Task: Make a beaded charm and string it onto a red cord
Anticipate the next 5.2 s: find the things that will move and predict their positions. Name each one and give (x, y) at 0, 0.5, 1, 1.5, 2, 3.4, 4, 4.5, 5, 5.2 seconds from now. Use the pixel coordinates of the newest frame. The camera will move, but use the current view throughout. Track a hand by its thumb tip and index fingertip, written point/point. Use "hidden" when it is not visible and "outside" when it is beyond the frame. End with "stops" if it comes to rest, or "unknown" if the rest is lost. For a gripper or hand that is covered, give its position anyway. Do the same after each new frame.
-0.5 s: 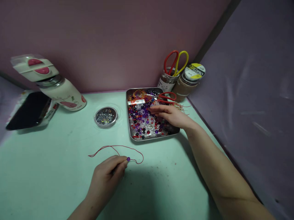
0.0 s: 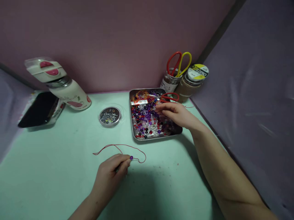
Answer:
small translucent bead: hidden hidden (148, 120) (157, 119) (159, 123) (138, 163) (135, 163) stops
right hand: (162, 112)/(154, 108) (147, 121)/(144, 120) (150, 120)/(150, 121) (158, 122)/(161, 120) (159, 123)/(161, 123) (140, 161)/(138, 164) (138, 163)/(137, 165) (138, 164)/(136, 165) stops

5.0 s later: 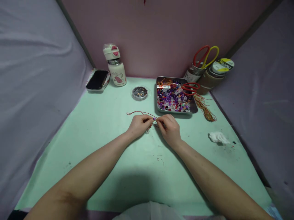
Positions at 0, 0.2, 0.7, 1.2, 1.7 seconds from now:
left hand: (153, 120)/(154, 124) (153, 121)/(154, 125) (153, 119)/(154, 123) (154, 119)/(154, 122) (152, 116)/(152, 118)
right hand: (158, 121)/(157, 122) (158, 121)/(156, 122) (158, 120)/(157, 121) (159, 120)/(158, 121) (164, 120)/(161, 120)

